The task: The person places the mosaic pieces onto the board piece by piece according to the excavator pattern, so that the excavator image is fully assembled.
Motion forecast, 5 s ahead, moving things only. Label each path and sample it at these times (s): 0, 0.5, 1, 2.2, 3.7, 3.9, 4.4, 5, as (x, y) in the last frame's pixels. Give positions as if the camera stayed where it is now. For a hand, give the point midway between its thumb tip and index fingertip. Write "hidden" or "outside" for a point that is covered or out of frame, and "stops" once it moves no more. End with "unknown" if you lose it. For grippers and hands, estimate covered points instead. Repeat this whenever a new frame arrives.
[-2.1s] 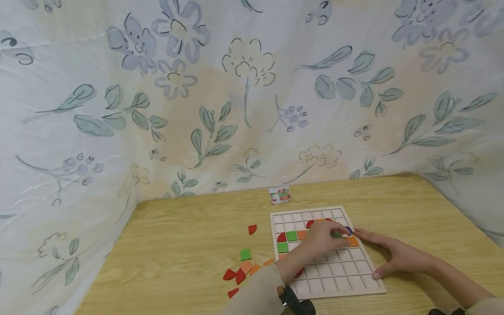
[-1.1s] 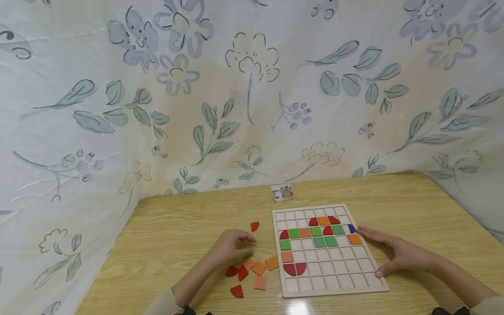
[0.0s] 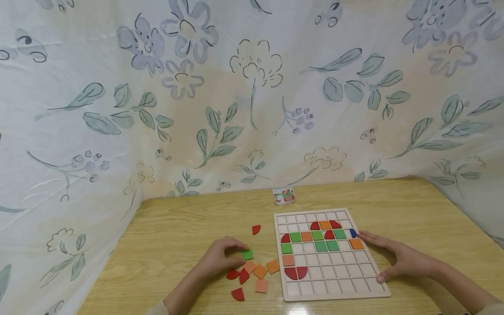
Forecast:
green square tile: (247, 255) (252, 242) (289, 239) (341, 245) stops
left hand: (249, 256) (252, 244) (290, 243) (344, 247) (269, 233) (260, 231) stops

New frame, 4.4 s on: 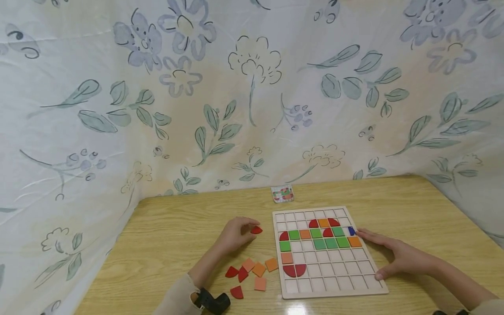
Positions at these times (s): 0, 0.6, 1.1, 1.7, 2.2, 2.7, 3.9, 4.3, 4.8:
red quarter-circle tile: (257, 230) (258, 230) (286, 239) (327, 268) stops
red quarter-circle tile: (237, 292) (237, 292) (237, 292) hidden hidden hidden (222, 261) (225, 247) (225, 244)
red quarter-circle tile: (232, 272) (232, 272) (232, 272) (232, 272) (232, 272) (232, 272) (231, 268) (232, 255) (234, 254)
left hand: (260, 231) (262, 230) (293, 241) (334, 270) (336, 271) (336, 272) (230, 265) (230, 251) (231, 246)

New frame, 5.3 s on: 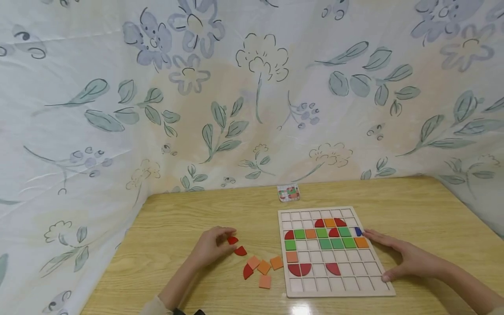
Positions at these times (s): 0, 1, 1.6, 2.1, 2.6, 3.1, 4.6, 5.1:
red quarter-circle tile: (232, 240) (251, 235) (312, 246) (326, 253) stops
left hand: (237, 241) (256, 236) (319, 248) (336, 256) (333, 253) (333, 256) (259, 261) (262, 256)

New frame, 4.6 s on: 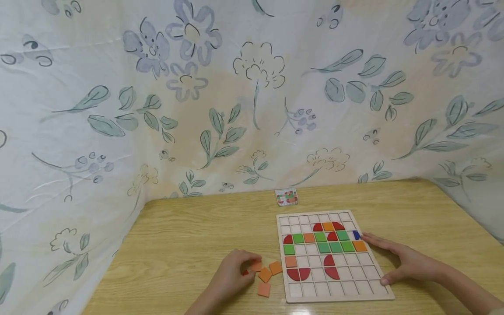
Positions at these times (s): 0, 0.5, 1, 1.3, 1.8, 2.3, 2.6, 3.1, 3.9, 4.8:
salmon square tile: (256, 265) (258, 261) (282, 256) (307, 256) (338, 258) stops
left hand: (259, 267) (262, 263) (286, 257) (313, 257) (345, 261) (348, 260) (332, 255) (285, 255) (278, 267) (280, 261)

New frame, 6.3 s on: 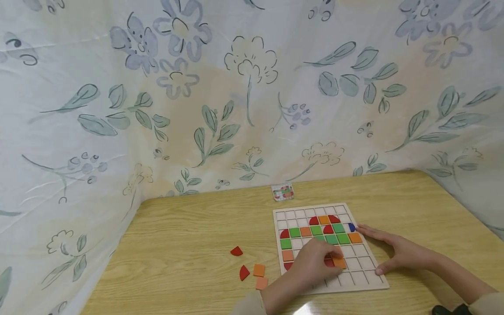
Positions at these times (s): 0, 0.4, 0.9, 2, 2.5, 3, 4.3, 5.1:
orange square tile: (259, 270) (259, 270) (259, 270) hidden (258, 260) (258, 260) (263, 263) (285, 255)
left hand: (347, 265) (346, 265) (333, 260) (268, 259) (265, 261) (264, 262) (270, 262) (289, 259)

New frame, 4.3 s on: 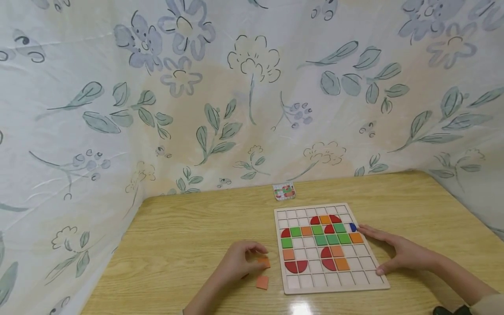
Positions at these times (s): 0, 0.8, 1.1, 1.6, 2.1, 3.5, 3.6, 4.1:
orange square tile: (264, 262) (286, 254) (314, 253) (348, 251) stops
left hand: (270, 261) (290, 258) (320, 257) (354, 254) (355, 250) (288, 243) (277, 243) (270, 282)

